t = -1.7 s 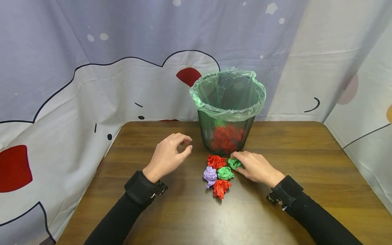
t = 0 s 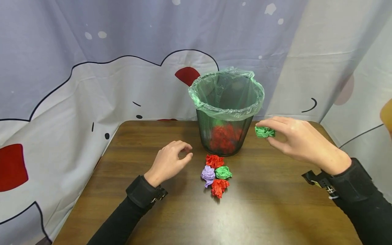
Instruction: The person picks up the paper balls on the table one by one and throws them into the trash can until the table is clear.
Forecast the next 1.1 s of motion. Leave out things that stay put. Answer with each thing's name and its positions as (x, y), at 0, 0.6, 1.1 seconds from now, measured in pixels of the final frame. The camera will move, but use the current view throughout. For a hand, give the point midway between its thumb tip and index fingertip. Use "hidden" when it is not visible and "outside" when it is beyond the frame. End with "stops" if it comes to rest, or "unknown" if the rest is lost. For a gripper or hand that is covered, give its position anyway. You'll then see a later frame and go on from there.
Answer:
green crumpled paper ball: (265, 132) (269, 101) (261, 78)
left hand: (190, 152) (192, 156) (195, 160)
right hand: (259, 132) (264, 102) (254, 81)

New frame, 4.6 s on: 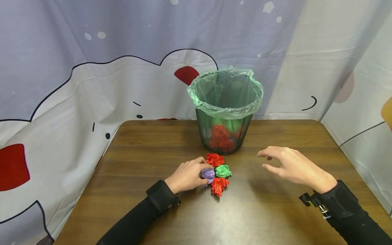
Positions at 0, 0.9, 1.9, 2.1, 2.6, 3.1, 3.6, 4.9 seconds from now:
purple crumpled paper ball: (208, 176) (208, 176) (209, 175) (209, 175) (206, 161) (203, 138) (200, 111) (212, 61)
left hand: (209, 173) (208, 173) (208, 174) (207, 172) (205, 159) (202, 138) (198, 111) (208, 63)
right hand: (257, 160) (257, 163) (259, 166) (258, 166) (258, 166) (257, 167) (257, 167) (260, 170)

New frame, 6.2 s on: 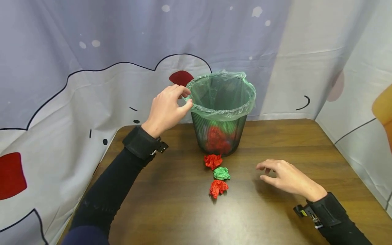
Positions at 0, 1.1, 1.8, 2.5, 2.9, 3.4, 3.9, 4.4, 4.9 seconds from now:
green crumpled paper ball: (222, 174) (222, 174) (222, 174) (221, 174) (224, 175) (227, 175) (235, 169) (245, 148) (252, 127)
left hand: (188, 99) (181, 135) (187, 145) (187, 149) (188, 151) (188, 152) (189, 153) (190, 155) (191, 156)
right hand: (254, 172) (247, 173) (229, 174) (220, 176) (220, 177) (223, 175) (231, 170) (242, 150) (249, 130)

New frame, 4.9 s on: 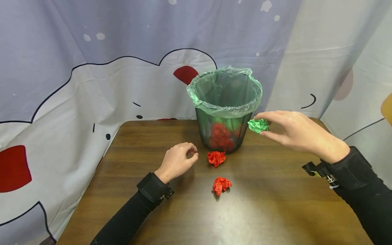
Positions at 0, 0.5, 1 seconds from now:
green crumpled paper ball: (258, 125) (262, 96) (252, 73)
right hand: (255, 128) (258, 100) (248, 76)

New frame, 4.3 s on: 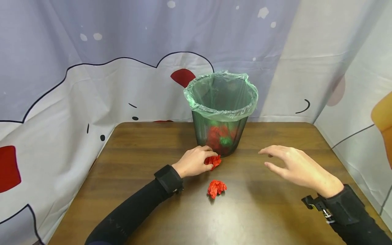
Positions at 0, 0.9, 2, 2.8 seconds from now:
red crumpled paper ball: (213, 161) (211, 163) (212, 134) (212, 99)
left hand: (212, 159) (211, 162) (211, 133) (213, 98)
right hand: (259, 157) (259, 160) (255, 163) (254, 164)

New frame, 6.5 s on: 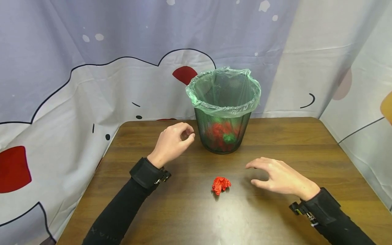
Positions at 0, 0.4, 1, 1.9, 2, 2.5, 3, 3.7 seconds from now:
red crumpled paper ball: (220, 185) (220, 185) (220, 185) (225, 189) (226, 189) (231, 172) (235, 153) (243, 104)
left hand: (191, 135) (192, 137) (193, 140) (194, 144) (193, 144) (192, 145) (192, 146) (190, 148)
right hand: (246, 173) (235, 178) (218, 185) (221, 188) (222, 187) (226, 172) (230, 155) (236, 108)

